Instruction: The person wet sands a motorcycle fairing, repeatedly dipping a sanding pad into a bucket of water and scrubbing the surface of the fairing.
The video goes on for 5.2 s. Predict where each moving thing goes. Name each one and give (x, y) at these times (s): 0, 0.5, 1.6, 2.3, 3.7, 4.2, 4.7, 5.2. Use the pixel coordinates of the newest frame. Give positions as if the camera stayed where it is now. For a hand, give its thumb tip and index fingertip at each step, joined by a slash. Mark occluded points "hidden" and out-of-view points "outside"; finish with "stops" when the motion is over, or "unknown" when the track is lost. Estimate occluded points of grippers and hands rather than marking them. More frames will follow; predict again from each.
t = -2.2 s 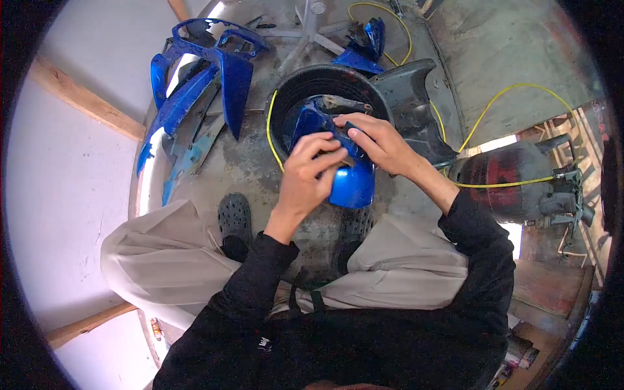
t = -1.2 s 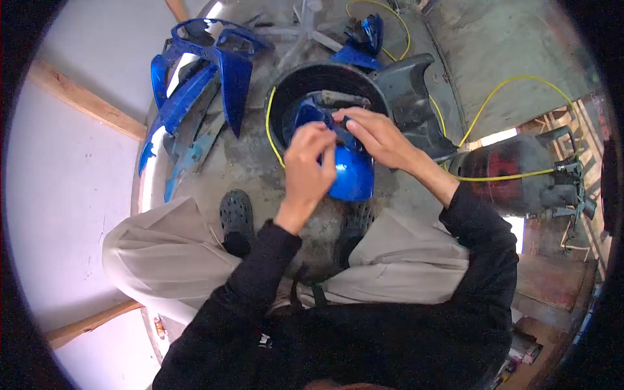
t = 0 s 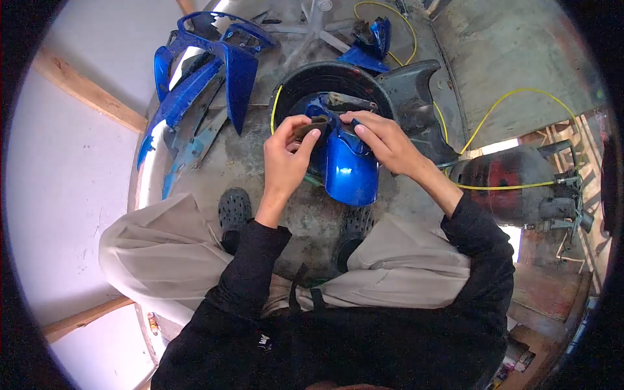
blue motorcycle front fender fairing: (344, 152) (348, 151) (345, 151) (339, 147) (360, 129) (355, 135) (351, 140) (352, 147)
small dark sanding pad: (311, 131) (339, 152) (337, 158) (325, 146) (354, 144) (352, 147) (347, 157) (331, 144)
left hand: (315, 131)/(313, 121) (333, 159)/(338, 149) (329, 174)/(333, 154) (323, 163)/(322, 149) (338, 155)/(343, 137) (338, 161)/(343, 142) (337, 175)/(340, 156) (331, 170)/(328, 150)
right hand: (359, 129)/(347, 119) (359, 129)/(347, 120) (353, 132)/(346, 122) (351, 129)/(348, 123) (375, 100)/(390, 131) (364, 105)/(386, 134) (360, 110)/(381, 128) (351, 124)/(375, 137)

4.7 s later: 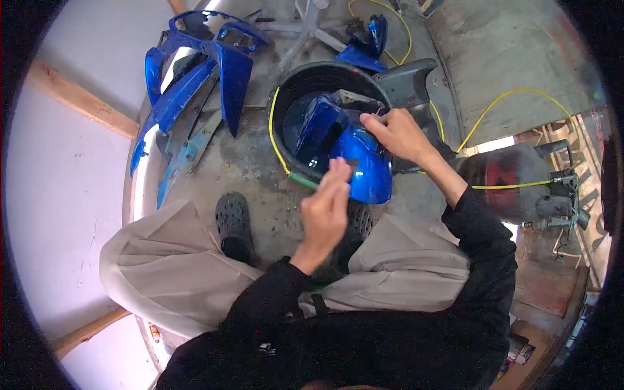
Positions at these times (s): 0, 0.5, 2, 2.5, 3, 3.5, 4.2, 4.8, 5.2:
blue motorcycle front fender fairing: (353, 144) (354, 152) (351, 153) (352, 152) (356, 152) (361, 155) (357, 156) (352, 152) (352, 153)
small dark sanding pad: (351, 164) (333, 149) (340, 170) (338, 163) (343, 165) (354, 152) (348, 148) (338, 166) (334, 143)
left hand: (342, 182)/(343, 162) (334, 176)/(331, 155) (336, 184)/(334, 168) (334, 179)/(332, 162) (338, 180)/(339, 161) (347, 175)/(351, 154) (340, 168)/(342, 148) (332, 182)/(331, 166) (332, 163)/(333, 152)
right hand: (363, 114)/(383, 132) (355, 129)/(377, 140) (353, 127)/(376, 142) (356, 124)/(377, 140) stops

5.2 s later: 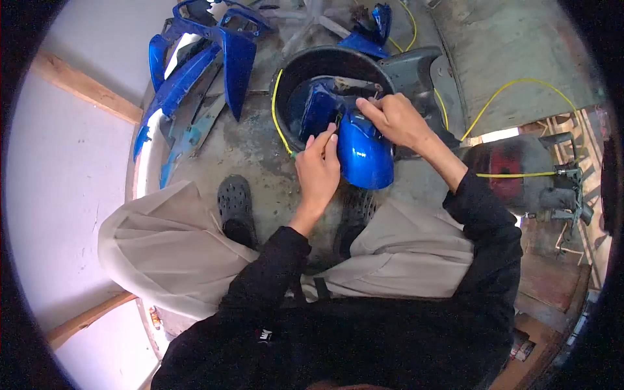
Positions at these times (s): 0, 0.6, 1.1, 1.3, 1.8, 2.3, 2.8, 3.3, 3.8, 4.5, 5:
small dark sanding pad: (336, 122) (346, 153) (341, 132) (355, 155) (361, 127) (354, 143) (353, 147) (348, 126) (358, 168) (357, 163) (354, 132)
left hand: (334, 141)/(335, 130) (343, 166)/(342, 150) (341, 146)/(338, 129) (350, 169)/(351, 149) (352, 148)/(357, 128) (346, 162)/(348, 143) (344, 165)/(346, 145) (343, 146)/(344, 127) (346, 186)/(352, 165) (348, 178)/(350, 158) (345, 148)/(349, 129)
right hand: (358, 103)/(378, 117) (359, 101)/(380, 118) (358, 102)/(381, 119) (359, 103)/(380, 118) (360, 102)/(380, 118) (359, 102)/(378, 115) (359, 101)/(378, 113) (358, 106)/(381, 118) (358, 99)/(378, 113) (360, 101)/(375, 111) (362, 103)/(370, 105)

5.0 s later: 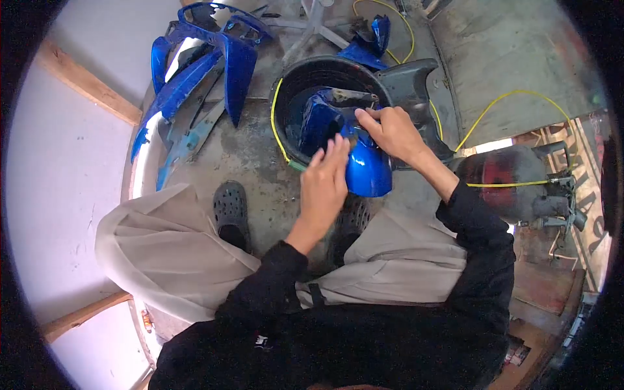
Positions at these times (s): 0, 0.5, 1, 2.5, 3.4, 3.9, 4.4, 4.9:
small dark sanding pad: (351, 141) (349, 145) (361, 175) (350, 161) (349, 156) (353, 155) (352, 133) (356, 175)
left hand: (342, 157)/(346, 139) (343, 162)/(345, 146) (350, 190)/(355, 172) (347, 176)/(347, 161) (345, 170)/(343, 154) (350, 171)/(348, 154) (344, 148)/(348, 131) (350, 189)/(353, 168)
right hand: (359, 114)/(367, 116) (357, 116)/(367, 116) (359, 113)/(370, 118) (358, 112)/(369, 118) (359, 110)/(370, 117) (359, 113)/(370, 117) (358, 112)/(376, 128) (357, 112)/(375, 128)

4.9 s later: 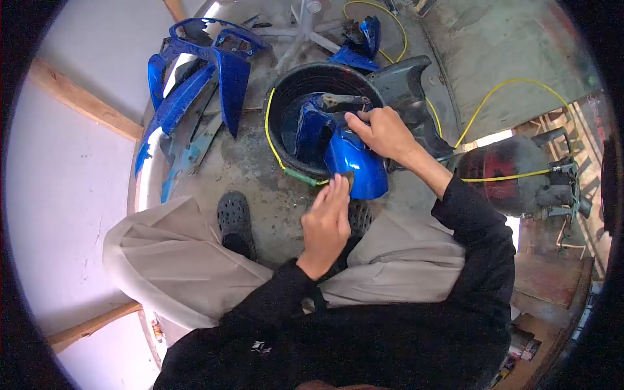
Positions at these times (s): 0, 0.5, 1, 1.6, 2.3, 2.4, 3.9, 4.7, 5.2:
small dark sanding pad: (348, 178) (334, 149) (334, 158) (328, 141) (335, 146) (334, 141) (339, 155) (344, 171) (338, 151)
left hand: (344, 193)/(345, 172) (332, 165)/(330, 149) (333, 177)/(332, 161) (328, 157)/(326, 142) (334, 168)/(334, 150) (334, 162)/(332, 145) (338, 171)/(337, 157) (342, 186)/(341, 169) (335, 166)/(335, 152)

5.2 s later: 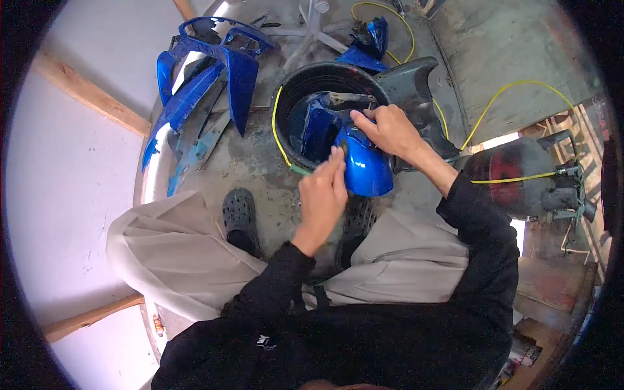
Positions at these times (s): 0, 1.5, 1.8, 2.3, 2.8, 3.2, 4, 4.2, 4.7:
blue motorcycle front fender fairing: (355, 141) (353, 141) (353, 140) (352, 142) (357, 142) (359, 141) (353, 141) (355, 135) (362, 120)
small dark sanding pad: (343, 148) (337, 141) (336, 138) (347, 162) (345, 144) (364, 152) (368, 180) (344, 138) (380, 154)
left hand: (340, 162)/(340, 149) (339, 159)/(338, 147) (338, 160)/(335, 146) (343, 176)/(344, 160) (344, 170)/(346, 151) (352, 177)/(362, 158) (354, 190)/(359, 172) (339, 157)/(341, 142) (367, 167)/(374, 153)
right hand: (352, 114)/(373, 128) (354, 114)/(366, 118) (353, 115)/(366, 115) (352, 115)/(367, 120) (352, 115)/(372, 125) (353, 117)/(373, 128) (353, 114)/(376, 128) (360, 107)/(381, 125) (377, 92)/(391, 117)

